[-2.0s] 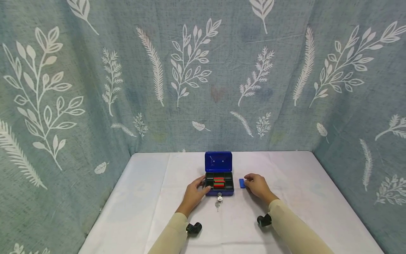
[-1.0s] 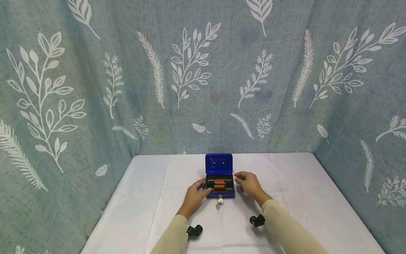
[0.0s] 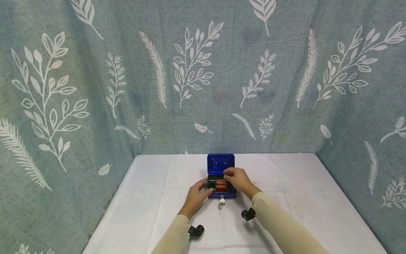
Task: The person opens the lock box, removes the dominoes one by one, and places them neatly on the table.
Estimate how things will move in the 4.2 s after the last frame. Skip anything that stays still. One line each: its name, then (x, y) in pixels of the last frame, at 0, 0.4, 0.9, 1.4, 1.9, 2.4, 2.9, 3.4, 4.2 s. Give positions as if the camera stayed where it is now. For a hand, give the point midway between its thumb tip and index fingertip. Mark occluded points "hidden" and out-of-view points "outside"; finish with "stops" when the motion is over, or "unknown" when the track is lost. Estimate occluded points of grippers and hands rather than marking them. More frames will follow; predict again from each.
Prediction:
right hand: (216, 174) (212, 174) (209, 178) (208, 180) (209, 180) (210, 179) (210, 178) (212, 175) (215, 169)

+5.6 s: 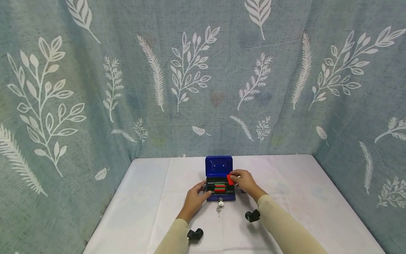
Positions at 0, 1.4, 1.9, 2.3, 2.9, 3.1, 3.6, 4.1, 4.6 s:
red domino: (230, 180) (244, 183) (247, 186) stops
right hand: (222, 175) (237, 178) (240, 181) (242, 182) (243, 183) stops

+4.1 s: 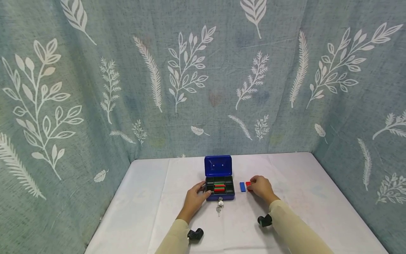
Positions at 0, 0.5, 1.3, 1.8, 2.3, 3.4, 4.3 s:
right hand: (242, 184) (242, 185) (241, 183) (243, 184) (239, 183) (224, 180) (216, 178)

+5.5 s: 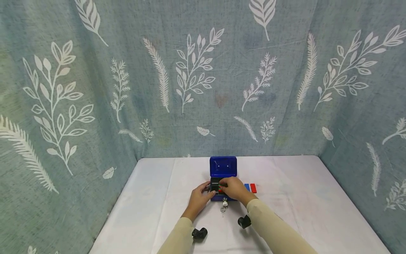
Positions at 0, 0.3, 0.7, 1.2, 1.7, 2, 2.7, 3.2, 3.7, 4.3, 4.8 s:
green domino: hidden hidden (221, 185) (222, 185) (222, 184) (221, 182) (224, 177) (225, 178) (229, 179) (234, 182) (236, 183)
right hand: (212, 186) (212, 185) (213, 185) (214, 185) (212, 182) (214, 180) (217, 175) (218, 174) (221, 175) (227, 178) (229, 179)

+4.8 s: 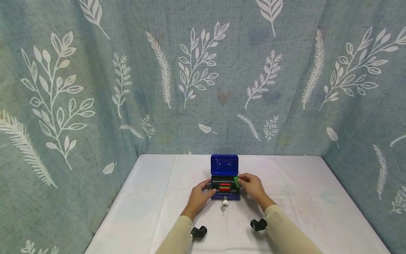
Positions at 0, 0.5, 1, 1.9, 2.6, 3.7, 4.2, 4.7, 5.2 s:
green domino: (237, 182) (244, 183) (248, 183) (260, 185) stops
right hand: (231, 178) (236, 178) (242, 179) (253, 181) (255, 184) stops

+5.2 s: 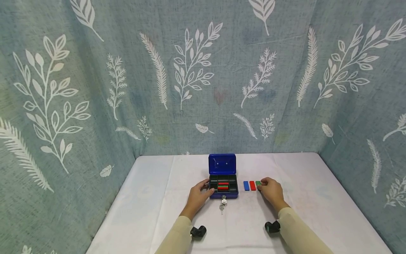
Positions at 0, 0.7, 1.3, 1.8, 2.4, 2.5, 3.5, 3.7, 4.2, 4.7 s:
right hand: (253, 184) (254, 183) (246, 182) (236, 177) (226, 174) (224, 174) (214, 177) (213, 177) (212, 180) (211, 182)

